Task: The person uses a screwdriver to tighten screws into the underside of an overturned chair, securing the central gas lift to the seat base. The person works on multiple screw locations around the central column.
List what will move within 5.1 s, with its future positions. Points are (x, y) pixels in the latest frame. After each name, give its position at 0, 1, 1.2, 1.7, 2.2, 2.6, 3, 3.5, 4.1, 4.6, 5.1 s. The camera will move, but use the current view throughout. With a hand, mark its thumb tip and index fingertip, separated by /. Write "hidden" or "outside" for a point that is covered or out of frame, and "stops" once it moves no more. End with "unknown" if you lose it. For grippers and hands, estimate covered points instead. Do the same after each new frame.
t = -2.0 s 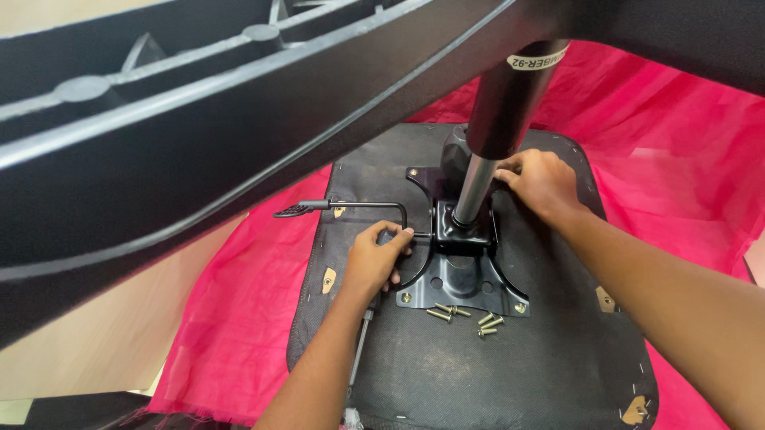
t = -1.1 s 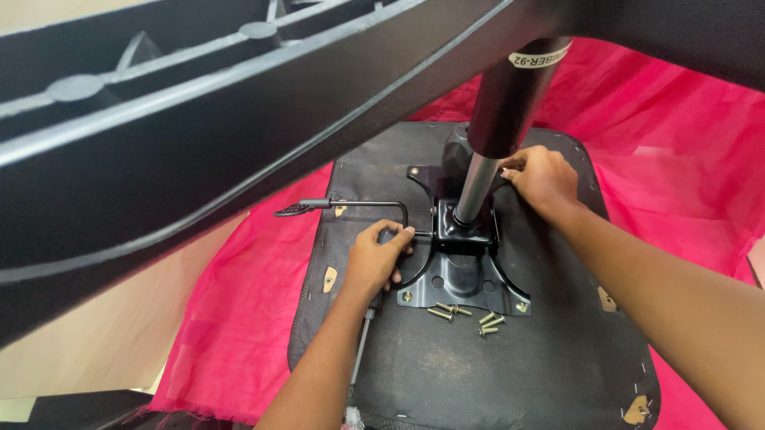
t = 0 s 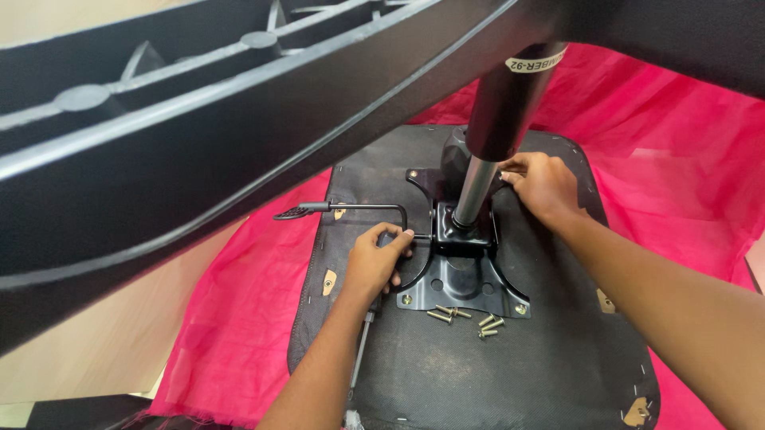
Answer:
black-handled screwdriver: (371, 313) (370, 312) (369, 313) (367, 313) (509, 228) (604, 212) (614, 178) (591, 171) (582, 154) (568, 157) (569, 155)
right hand: (504, 174)/(502, 165) (504, 176)/(501, 167) (505, 176)/(500, 165) (521, 158)/(525, 147) (479, 276)/(471, 218) (620, 198)/(602, 206) (638, 162)/(629, 169) (607, 151)/(607, 163) (583, 144)/(612, 143) (567, 148)/(596, 143) (570, 147)/(603, 141)

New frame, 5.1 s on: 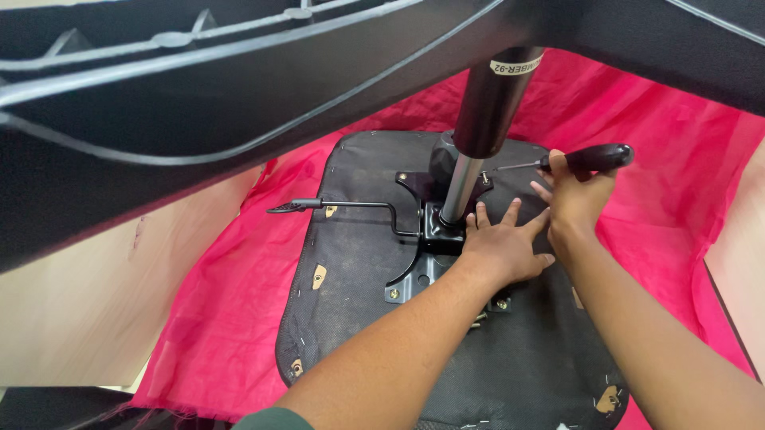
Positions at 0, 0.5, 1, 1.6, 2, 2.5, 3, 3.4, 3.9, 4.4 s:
black-handled screwdriver: (555, 161) (548, 141) (549, 142) (555, 142) (535, 136) (534, 129) (537, 127) (534, 126) (532, 124) (527, 123)
left hand: (554, 261)/(554, 207) (551, 254)/(541, 205) (549, 252)/(541, 203) (548, 252)/(537, 202) (548, 251)/(536, 204) (545, 253)/(539, 206) (545, 254)/(543, 214) (544, 255)/(542, 221) (542, 259)/(540, 228) (478, 257)/(473, 249)
right hand: (555, 153)/(586, 148) (549, 126)/(568, 126) (547, 123)/(568, 123) (553, 123)/(581, 118) (520, 128)/(557, 111) (520, 123)/(601, 57) (543, 104)/(585, 65) (539, 102)/(571, 58) (539, 100)/(569, 54) (544, 103)/(567, 54)

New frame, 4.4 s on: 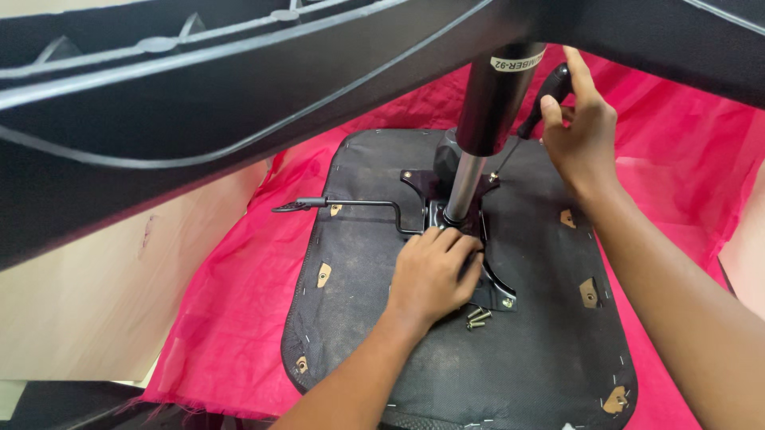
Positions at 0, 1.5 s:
left hand: (479, 257)/(474, 249) (416, 273)/(427, 247)

